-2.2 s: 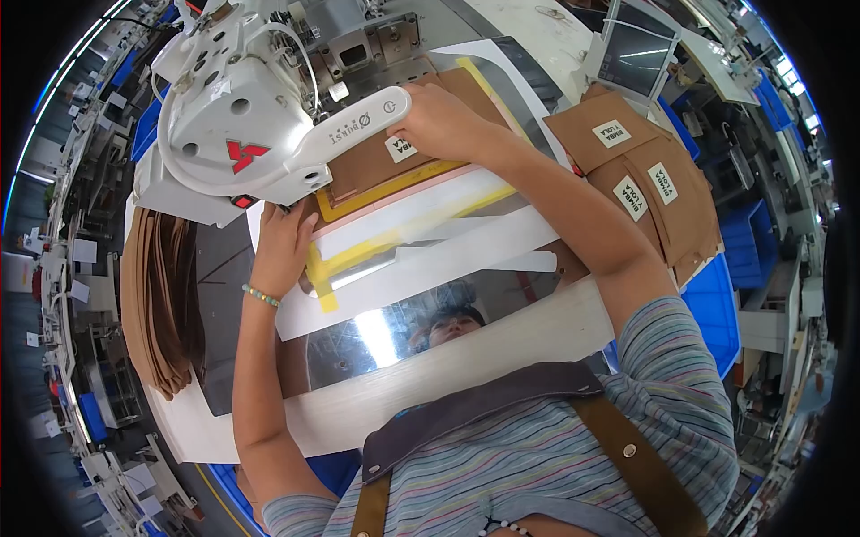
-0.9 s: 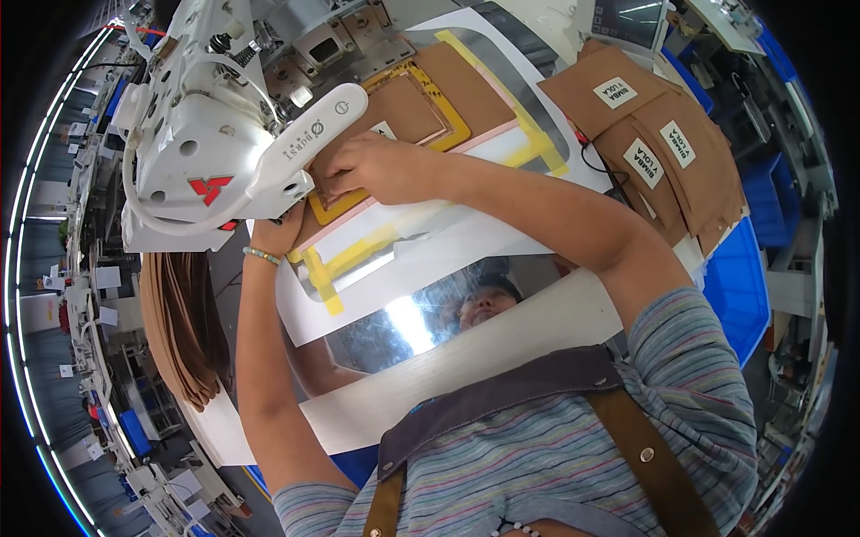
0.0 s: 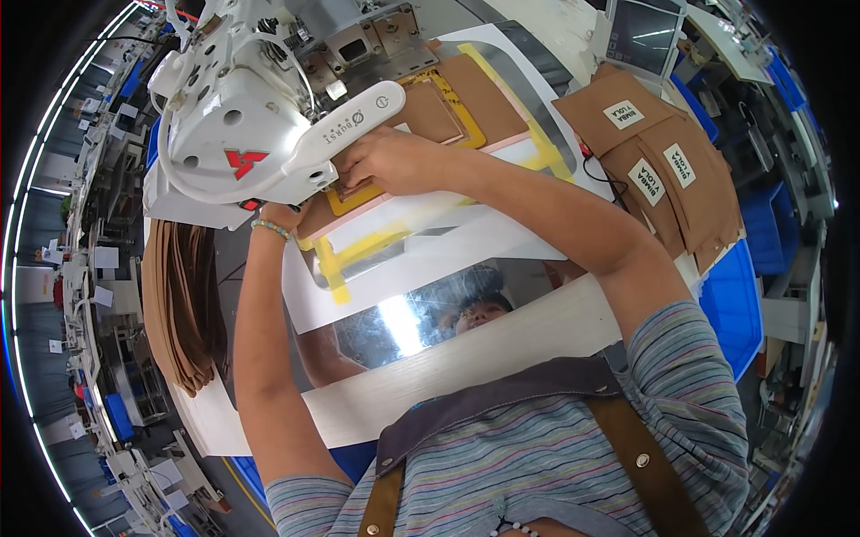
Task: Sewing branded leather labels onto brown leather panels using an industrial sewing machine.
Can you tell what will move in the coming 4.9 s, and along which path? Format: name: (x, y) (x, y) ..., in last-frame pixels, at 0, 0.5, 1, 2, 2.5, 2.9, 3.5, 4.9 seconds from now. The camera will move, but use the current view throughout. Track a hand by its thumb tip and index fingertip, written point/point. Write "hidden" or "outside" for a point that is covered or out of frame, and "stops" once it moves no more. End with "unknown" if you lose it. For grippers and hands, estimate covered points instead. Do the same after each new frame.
brown leather panel: (410, 141) (414, 148) (423, 169) (416, 198) (413, 196) (414, 195) (397, 201) (326, 243)
brown pocket piece with white brand label: (394, 134) (400, 143) (415, 171) (419, 192) (417, 191) (420, 193) (401, 200) (317, 246)
left hand: (311, 191)/(312, 165) (303, 195)/(302, 175) (334, 371)/(340, 319) (510, 364)/(551, 332) (422, 247)/(411, 197) (415, 231)/(401, 187) (419, 225)/(403, 185) (375, 239)/(360, 204)
right hand: (369, 178)/(350, 187) (363, 156)/(341, 158) (371, 177)/(351, 182) (482, 163)/(461, 144) (480, 162)/(457, 144) (482, 163)/(458, 142) (468, 166)/(448, 153) (398, 201)/(373, 195)

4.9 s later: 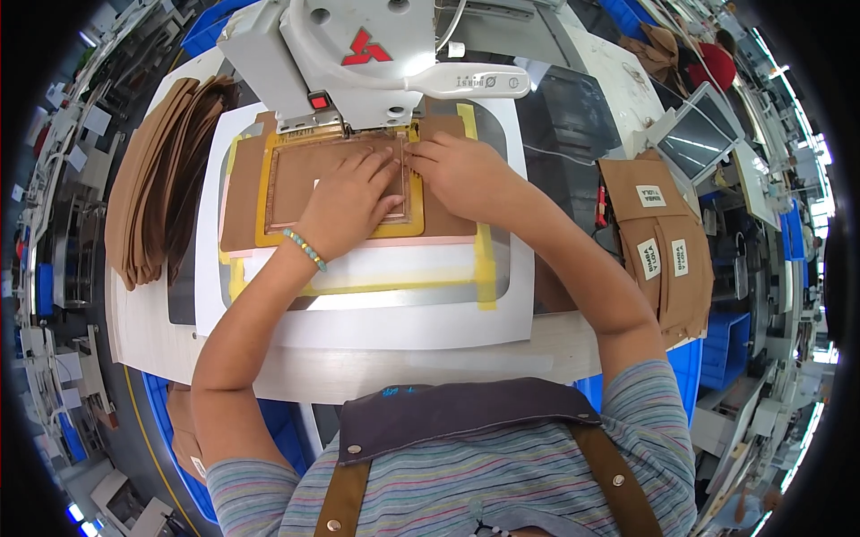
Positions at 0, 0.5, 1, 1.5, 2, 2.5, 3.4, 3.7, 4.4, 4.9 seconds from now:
brown leather panel: (344, 185) (334, 184) (336, 180) (336, 175) (337, 165) (347, 161) (342, 136) (349, 128) (434, 130) (447, 127)
brown pocket piece with white brand label: (333, 184) (329, 181) (329, 177) (329, 172) (331, 162) (338, 142) (332, 131) (339, 127) (439, 121) (449, 117)
translucent white strip: (508, 362) hidden hidden hidden hidden hidden (427, 290) (351, 217) (480, 205) (494, 202)
left hand: (393, 202)/(395, 164) (349, 229)/(362, 190) (359, 240)/(378, 203) (359, 234)/(383, 198) (361, 220)/(381, 185) (358, 168)/(375, 141) (266, 138)/(275, 119) (263, 141)/(264, 119) (342, 133)/(328, 120) (354, 117)/(353, 102)
right hand: (433, 177)/(412, 161) (426, 228)/(399, 211) (421, 236)/(393, 218) (420, 234)/(391, 214) (424, 225)/(398, 206) (482, 344)/(469, 326) (451, 281)/(423, 277) (395, 207)/(366, 202) (475, 214)/(484, 200) (492, 212)/(494, 196)

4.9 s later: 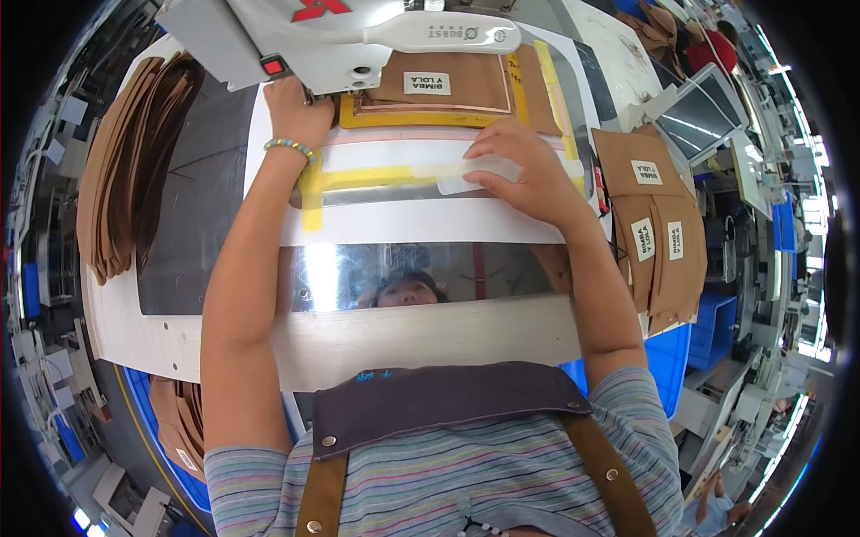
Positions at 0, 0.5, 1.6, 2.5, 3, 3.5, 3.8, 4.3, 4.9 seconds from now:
brown leather panel: (423, 94) (142, 231) (189, 444) (190, 440) (177, 435) (165, 433) stops
brown pocket piece with white brand label: (426, 83) (155, 223) (195, 461) (193, 456) (179, 452) stops
translucent white strip: (476, 175) (513, 158) (486, 134) (527, 102) (514, 105) (494, 95) (423, 97) (396, 113) (437, 106)
left hand: (323, 88)/(322, 71) (83, 275)/(71, 282) (181, 413)/(168, 416) (246, 438)/(223, 438) (232, 441)/(229, 448) (152, 330)/(149, 306) (337, 197)/(338, 153) (374, 180)/(349, 130) (369, 174)/(348, 128)
right hand: (473, 186)/(476, 168) (492, 156)/(495, 154) (504, 131)/(497, 126) (534, 102)/(525, 94) (529, 111)/(521, 106) (508, 93)/(503, 82) (439, 93)/(438, 91) (386, 108)/(398, 102) (497, 111)/(497, 112)

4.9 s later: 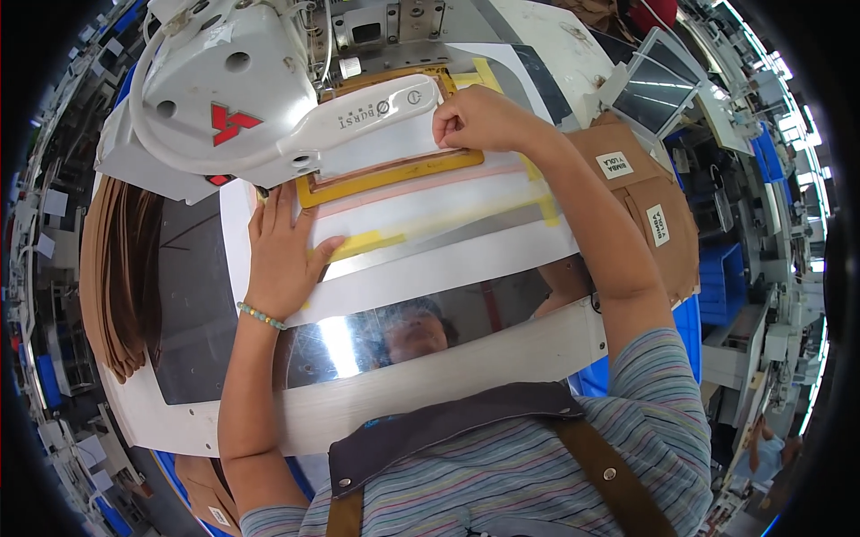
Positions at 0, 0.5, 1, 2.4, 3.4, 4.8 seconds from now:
brown leather panel: hidden hidden hidden (188, 263) (328, 179) (400, 141)
left hand: (339, 237)/(310, 196) (335, 235)/(311, 194) (323, 235)/(292, 197) (203, 332)/(193, 310) (222, 247)/(233, 220) (280, 245)/(280, 211)
right hand: (448, 144)/(449, 143) (437, 111)/(441, 114) (420, 138)/(416, 140) (313, 261)/(301, 256) (462, 191)/(456, 185) (507, 192)/(512, 162)

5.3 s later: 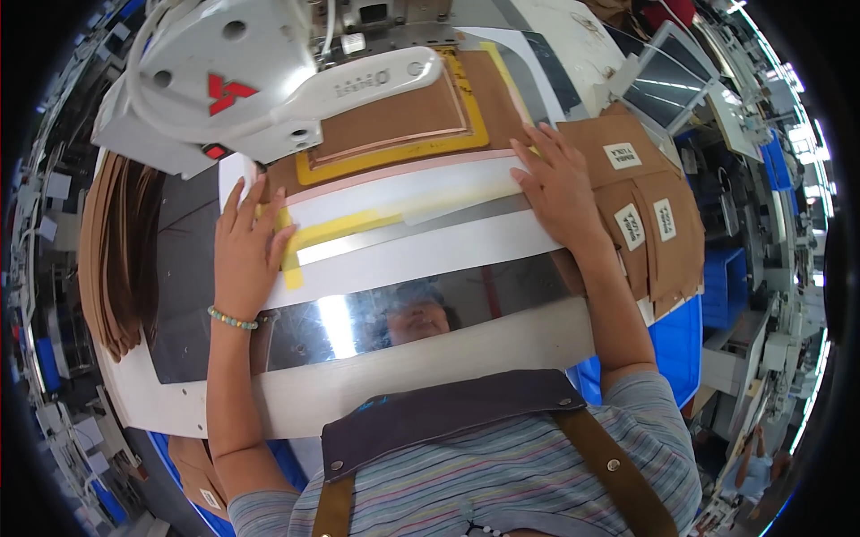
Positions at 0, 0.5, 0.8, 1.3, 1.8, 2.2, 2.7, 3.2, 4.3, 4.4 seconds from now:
brown leather panel: (392, 124) (381, 127) (384, 123) (412, 118) (407, 121) (398, 121) (393, 119) (395, 118) (391, 128) (383, 128)
brown pocket piece with white brand label: (617, 153) (617, 153) (617, 153) (617, 153) (622, 159) (734, 212) (676, 200) (698, 160) (374, 122) (365, 122)
left hand: (282, 226)/(277, 196) (292, 233)/(277, 198) (293, 232)/(279, 193) (279, 229)/(274, 193) (281, 228)/(277, 188) (275, 229)/(274, 188) (272, 230)/(271, 191) (256, 229)/(255, 188) (283, 147)/(295, 127) (282, 146)/(294, 126)
right hand: (519, 172)/(520, 145) (526, 172)/(524, 143) (524, 173)/(524, 144) (531, 167)/(533, 142) (627, 149)/(632, 144) (728, 229)/(728, 230) (675, 221)/(680, 219) (700, 179)/(703, 177) (352, 151)/(327, 152) (353, 154)/(326, 155)

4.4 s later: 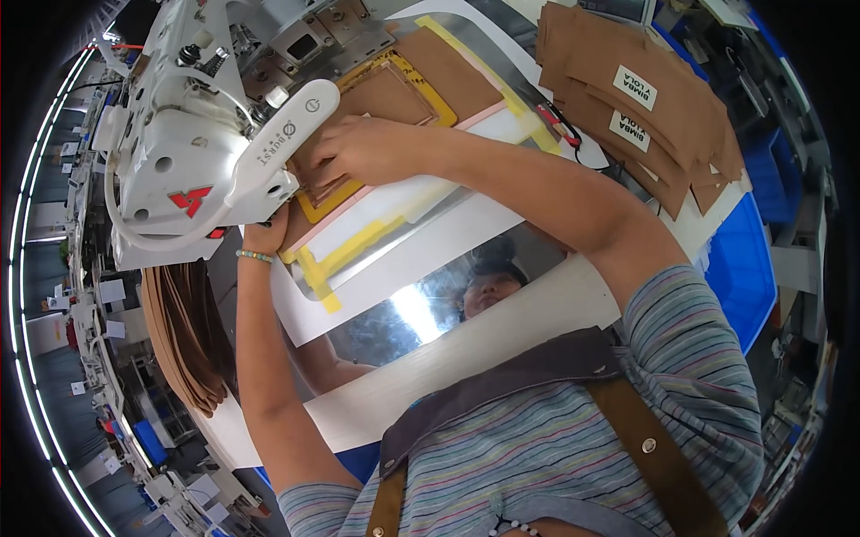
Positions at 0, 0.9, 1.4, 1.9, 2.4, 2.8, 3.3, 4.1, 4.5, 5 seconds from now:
brown leather panel: (384, 132) (406, 122) (403, 121) (399, 120) (400, 120) (406, 136) (408, 158) (405, 173) (407, 176) (401, 179)
brown pocket piece with white brand label: (367, 132) (389, 121) (389, 119) (386, 120) (386, 119) (388, 140) (398, 165) (409, 172) stops
left hand: (302, 177)/(306, 157) (313, 160)/(317, 136) (304, 179)/(298, 146) (286, 164)/(286, 137) (296, 167)/(298, 141) (286, 191)/(287, 172) (290, 212)/(286, 199) (355, 227)/(359, 194) (366, 227)/(368, 190) (370, 223)/(370, 187)
right hand: (362, 165)/(339, 174) (366, 163)/(344, 170) (363, 161)/(342, 173) (360, 159)/(340, 170) (358, 163)/(340, 172) (351, 149)/(332, 152) (362, 170)/(346, 177) (479, 136)/(450, 121) stops

